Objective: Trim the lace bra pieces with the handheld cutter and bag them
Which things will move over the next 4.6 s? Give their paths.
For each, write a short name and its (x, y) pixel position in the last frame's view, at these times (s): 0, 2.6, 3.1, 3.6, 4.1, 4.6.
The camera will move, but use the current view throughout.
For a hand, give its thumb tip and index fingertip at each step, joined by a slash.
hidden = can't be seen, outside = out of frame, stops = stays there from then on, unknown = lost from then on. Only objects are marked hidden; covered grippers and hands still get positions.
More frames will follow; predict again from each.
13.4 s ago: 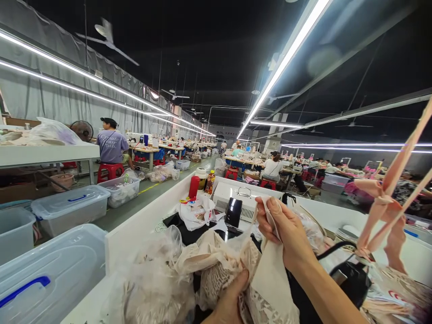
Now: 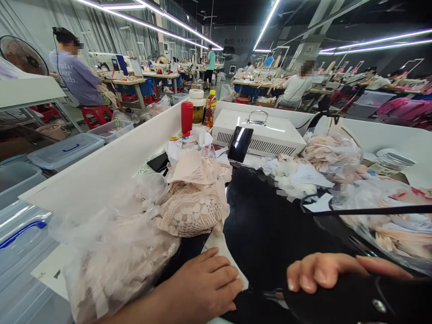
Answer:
black corded handheld cutter: hidden hidden hidden (351, 293) (362, 297) (366, 299)
left hand: (237, 309)/(243, 286) (238, 307)/(240, 290) (236, 301)/(241, 290) (234, 299)/(243, 289) (232, 305)/(240, 287) (233, 299)/(243, 291)

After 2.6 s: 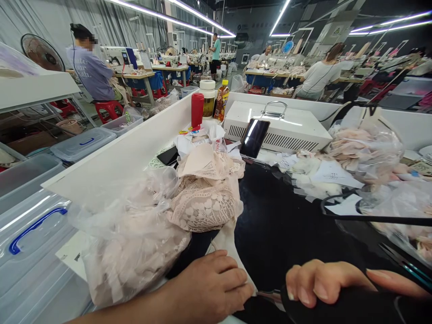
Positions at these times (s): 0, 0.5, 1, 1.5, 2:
black corded handheld cutter: hidden hidden (408, 318) outside outside
left hand: (250, 306)/(252, 289) (249, 300)/(253, 290) (246, 298)/(255, 289) (243, 303)/(253, 286) (245, 298)/(256, 291)

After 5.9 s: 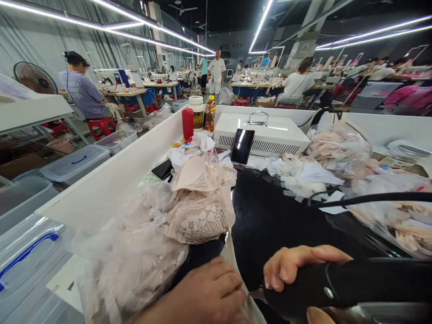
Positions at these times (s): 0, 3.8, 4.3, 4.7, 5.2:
black corded handheld cutter: (344, 290) hidden hidden hidden (285, 241)
left hand: (251, 316)/(245, 296) (232, 281)/(234, 276) (232, 281)/(234, 279) (230, 282)/(234, 276) (231, 283)/(236, 276)

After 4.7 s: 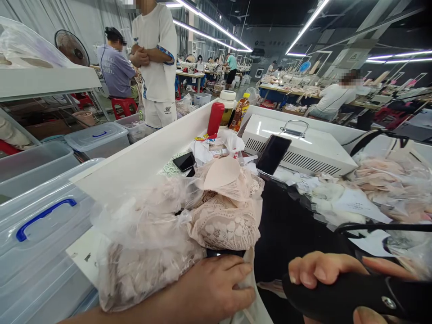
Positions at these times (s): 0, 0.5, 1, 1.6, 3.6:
black corded handheld cutter: hidden (355, 286) (355, 281) (356, 269) (347, 283)
left hand: (246, 298)/(251, 292) (247, 300)/(253, 293) (252, 306)/(252, 294) (253, 308)/(254, 291) (244, 291)/(248, 286)

